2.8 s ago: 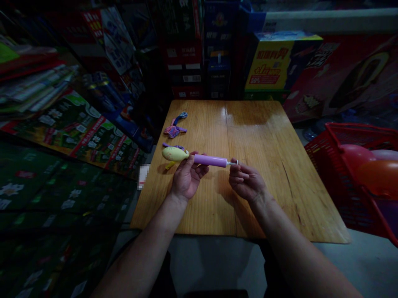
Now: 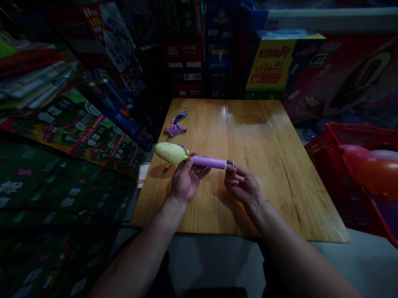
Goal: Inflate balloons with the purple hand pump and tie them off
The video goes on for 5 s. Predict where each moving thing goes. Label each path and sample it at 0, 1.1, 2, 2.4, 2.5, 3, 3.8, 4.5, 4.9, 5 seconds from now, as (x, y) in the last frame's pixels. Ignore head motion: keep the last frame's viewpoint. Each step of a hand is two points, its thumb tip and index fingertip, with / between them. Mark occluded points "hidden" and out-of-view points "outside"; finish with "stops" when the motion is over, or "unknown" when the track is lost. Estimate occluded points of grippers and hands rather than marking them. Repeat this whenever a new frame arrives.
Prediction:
purple hand pump: (209, 162) (207, 162) (204, 160) (207, 163) (208, 163) (210, 163) (205, 160) (199, 157) (208, 161) (209, 161)
pale yellow balloon: (171, 152) (170, 151) (166, 151) (171, 151) (171, 152) (171, 152) (168, 151) (159, 149) (171, 150) (171, 150)
left hand: (192, 159)/(195, 156) (190, 156)/(195, 152) (183, 154)/(189, 151) (190, 159)/(195, 156) (189, 157)/(194, 155) (192, 159)/(197, 156) (185, 154)/(190, 152) (183, 154)/(188, 151) (192, 158)/(197, 155) (189, 156)/(194, 153)
right hand: (229, 166)/(229, 163) (229, 167)/(229, 164) (234, 164)/(235, 161) (228, 167)/(228, 165) (230, 167)/(230, 164) (230, 166)/(231, 164) (236, 163)/(237, 161) (239, 163)/(240, 160) (230, 166)/(230, 163) (233, 164)/(234, 161)

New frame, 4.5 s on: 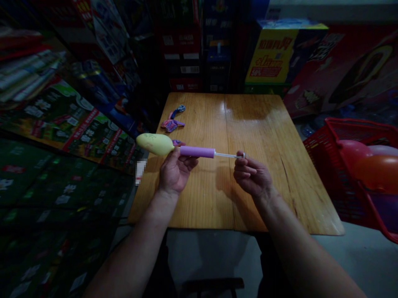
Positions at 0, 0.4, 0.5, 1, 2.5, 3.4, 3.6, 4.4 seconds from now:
purple hand pump: (197, 151) (207, 156) (207, 157) (208, 155) (204, 153) (202, 155) (208, 157) (208, 157)
pale yellow balloon: (155, 144) (168, 145) (169, 145) (169, 144) (164, 142) (160, 146) (168, 147) (170, 147)
left hand: (181, 149)/(186, 146) (190, 153)/(195, 150) (187, 150)/(192, 148) (191, 151)/(196, 148) (184, 148)/(189, 146) (183, 149)/(189, 146) (190, 153)/(196, 149) (190, 152)/(196, 149)
right hand: (238, 158)/(239, 155) (229, 161)/(229, 158) (232, 159)/(233, 156) (230, 160)/(230, 158) (236, 159)/(238, 154) (234, 159)/(235, 156) (228, 160)/(228, 157) (231, 160)/(231, 157)

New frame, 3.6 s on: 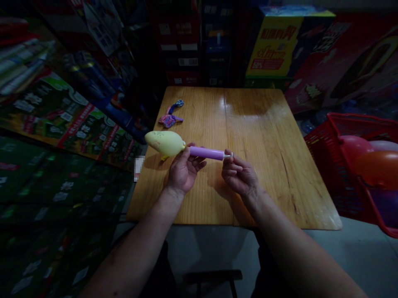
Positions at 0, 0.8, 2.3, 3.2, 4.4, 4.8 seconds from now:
purple hand pump: (206, 153) (207, 153) (195, 146) (208, 153) (208, 151) (201, 145)
pale yellow balloon: (165, 143) (167, 143) (151, 139) (167, 141) (170, 138) (160, 137)
left hand: (188, 149)/(194, 145) (188, 148)/(194, 145) (180, 146)/(186, 142) (190, 149)/(195, 146) (190, 146)/(196, 144) (183, 141)/(188, 139)
right hand: (227, 157)/(228, 153) (230, 156)/(230, 153) (238, 153)/(239, 150) (229, 157)/(229, 155) (229, 153)/(229, 151) (236, 150)/(238, 147)

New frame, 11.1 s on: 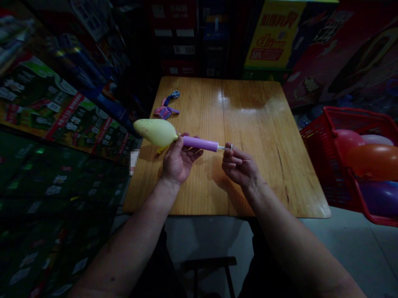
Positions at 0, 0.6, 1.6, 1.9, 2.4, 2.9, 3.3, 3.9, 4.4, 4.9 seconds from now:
purple hand pump: (200, 144) (202, 145) (203, 144) (203, 146) (189, 138) (200, 143) (203, 144) stops
pale yellow balloon: (157, 132) (158, 133) (162, 130) (161, 131) (142, 127) (157, 130) (159, 130) (161, 132) stops
left hand: (179, 135)/(185, 134) (179, 137)/(185, 134) (181, 136)/(187, 135) (181, 137)/(187, 135) (174, 134)/(181, 132) (178, 136)/(184, 134) (184, 139)/(190, 137) stops
right hand: (231, 146)/(232, 143) (230, 147)/(231, 144) (230, 146)/(231, 143) (229, 147)/(229, 144) (234, 145)/(235, 142) (232, 146)/(232, 143) (224, 148)/(224, 146) (225, 148)/(225, 146) (226, 149)/(228, 145) (229, 148)/(230, 145)

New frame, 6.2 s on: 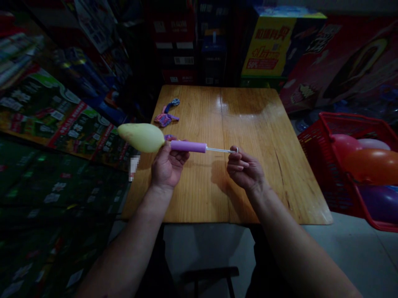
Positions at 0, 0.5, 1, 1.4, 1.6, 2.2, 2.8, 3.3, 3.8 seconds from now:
purple hand pump: (188, 147) (187, 146) (199, 151) (187, 147) (199, 155) (191, 147) (203, 154) (200, 151) (198, 152)
pale yellow balloon: (142, 137) (142, 140) (153, 140) (143, 140) (159, 139) (144, 138) (159, 142) (156, 136) (156, 140)
left hand: (173, 143)/(179, 140) (172, 144)/(178, 141) (178, 146)/(184, 143) (174, 144)/(180, 142) (180, 147)/(186, 144) (175, 144)/(181, 142) (182, 147)/(188, 144) (182, 147)/(188, 142) (180, 145)/(183, 142)
right hand: (231, 152)/(233, 150) (230, 152)/(231, 150) (229, 154)/(229, 152) (230, 153)/(230, 150) (223, 156)/(223, 154) (230, 152)/(231, 150) (226, 155)/(227, 153) (223, 156)/(223, 154) (221, 157)/(220, 155)

